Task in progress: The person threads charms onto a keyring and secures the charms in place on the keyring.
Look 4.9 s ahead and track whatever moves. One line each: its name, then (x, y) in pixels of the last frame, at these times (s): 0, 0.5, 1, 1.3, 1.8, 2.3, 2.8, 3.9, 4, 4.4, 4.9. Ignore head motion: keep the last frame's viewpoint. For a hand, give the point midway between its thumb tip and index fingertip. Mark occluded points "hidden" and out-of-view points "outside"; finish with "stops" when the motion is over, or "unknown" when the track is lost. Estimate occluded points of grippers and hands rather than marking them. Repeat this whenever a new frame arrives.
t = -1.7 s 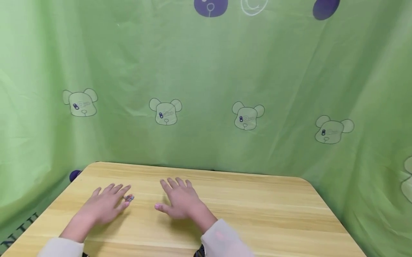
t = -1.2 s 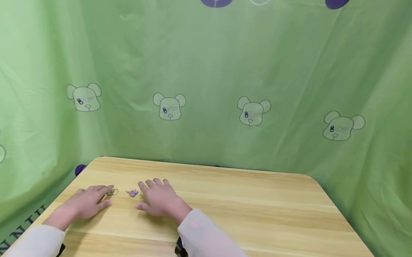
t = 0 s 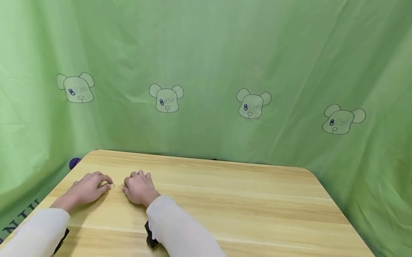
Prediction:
metal key on a keyring: (110, 186) (107, 186) (106, 185) (106, 183) (129, 179) (151, 175) (181, 181) (210, 189) stops
left hand: (124, 185) (122, 186) (120, 182) (122, 178) (139, 172) (163, 166) (192, 169) (217, 177) stops
right hand: (136, 187) (138, 184) (140, 186) (140, 176) (154, 168) (174, 165) (199, 169) (227, 180) stops

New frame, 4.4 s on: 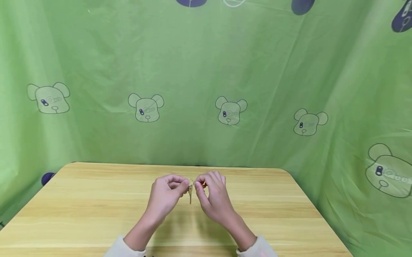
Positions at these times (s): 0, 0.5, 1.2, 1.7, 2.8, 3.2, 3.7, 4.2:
left hand: (199, 181) (198, 180) (197, 184) (201, 187) (209, 189) (205, 188) stops

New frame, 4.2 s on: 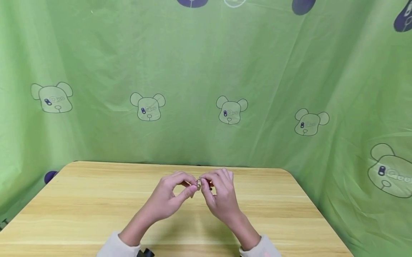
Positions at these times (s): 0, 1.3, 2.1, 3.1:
metal key on a keyring: (197, 186) (197, 183) (186, 188) (179, 226)
small colorful charm: (210, 185) (211, 185) (205, 188) (192, 221)
left hand: (207, 187) (204, 182) (196, 181) (187, 218)
right hand: (211, 178) (213, 177) (205, 185) (200, 223)

